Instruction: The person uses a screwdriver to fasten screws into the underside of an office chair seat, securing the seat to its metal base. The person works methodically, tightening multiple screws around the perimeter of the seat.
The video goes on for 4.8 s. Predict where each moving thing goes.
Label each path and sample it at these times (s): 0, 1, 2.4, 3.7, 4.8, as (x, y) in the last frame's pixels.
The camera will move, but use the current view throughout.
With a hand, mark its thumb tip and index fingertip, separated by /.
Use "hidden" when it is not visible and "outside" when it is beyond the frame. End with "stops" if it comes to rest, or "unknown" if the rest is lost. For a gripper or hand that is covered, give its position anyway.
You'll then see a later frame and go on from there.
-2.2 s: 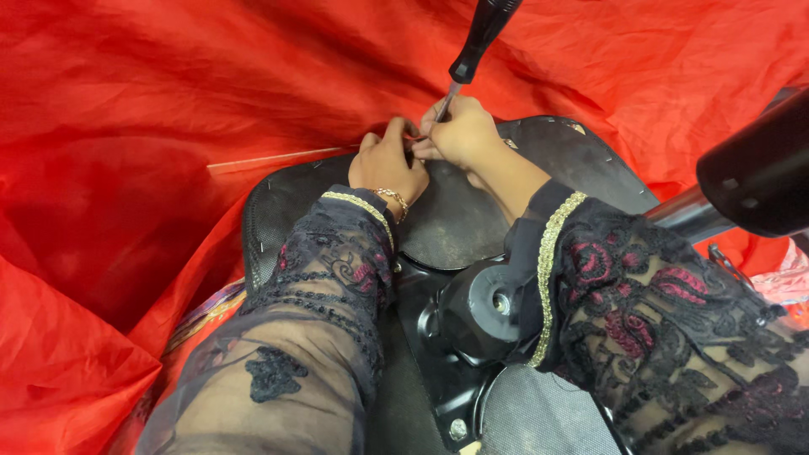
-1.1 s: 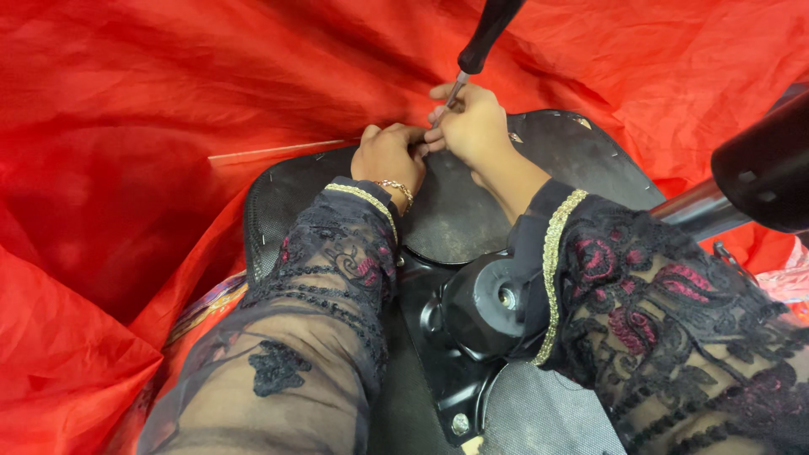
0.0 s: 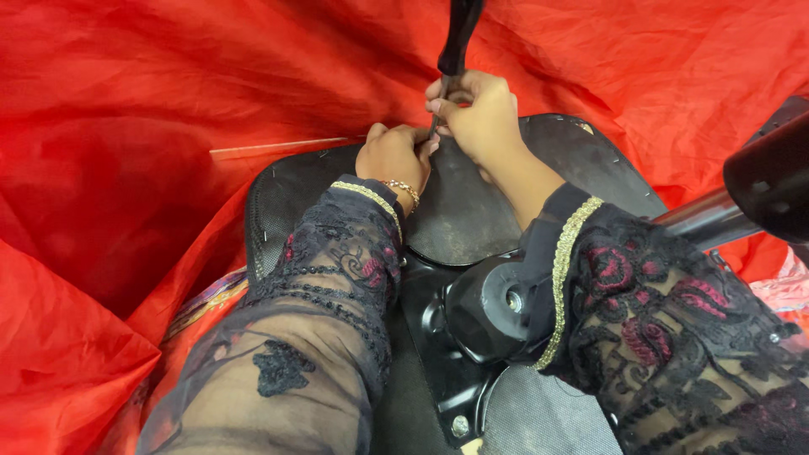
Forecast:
black-handled screwdriver: (453, 59) (466, 63) (448, 68) (475, 64) (484, 67)
right hand: (431, 104)/(431, 93) (439, 107)/(445, 103) (431, 100)/(446, 96) (437, 103)/(454, 102) (444, 98)/(456, 89)

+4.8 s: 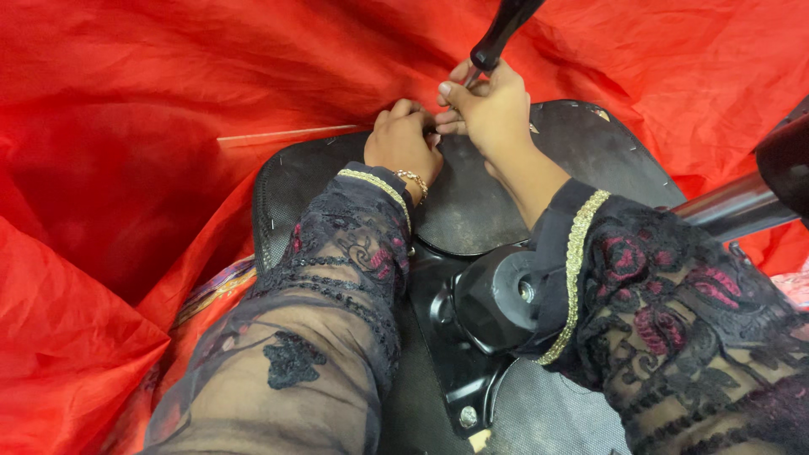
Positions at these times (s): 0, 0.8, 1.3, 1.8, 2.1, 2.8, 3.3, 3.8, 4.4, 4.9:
black-handled screwdriver: (487, 54) (482, 55) (486, 55) (476, 50) (478, 49) (485, 54) (461, 52) (473, 47) (465, 51) (450, 52)
right hand: (446, 86)/(458, 77) (441, 92)/(462, 91) (453, 88)/(453, 88) (437, 92)/(458, 97) (452, 80)/(449, 77) (450, 81)/(458, 68) (438, 81)/(450, 78) (454, 65)/(456, 60) (434, 74)/(456, 66) (431, 83)/(443, 79)

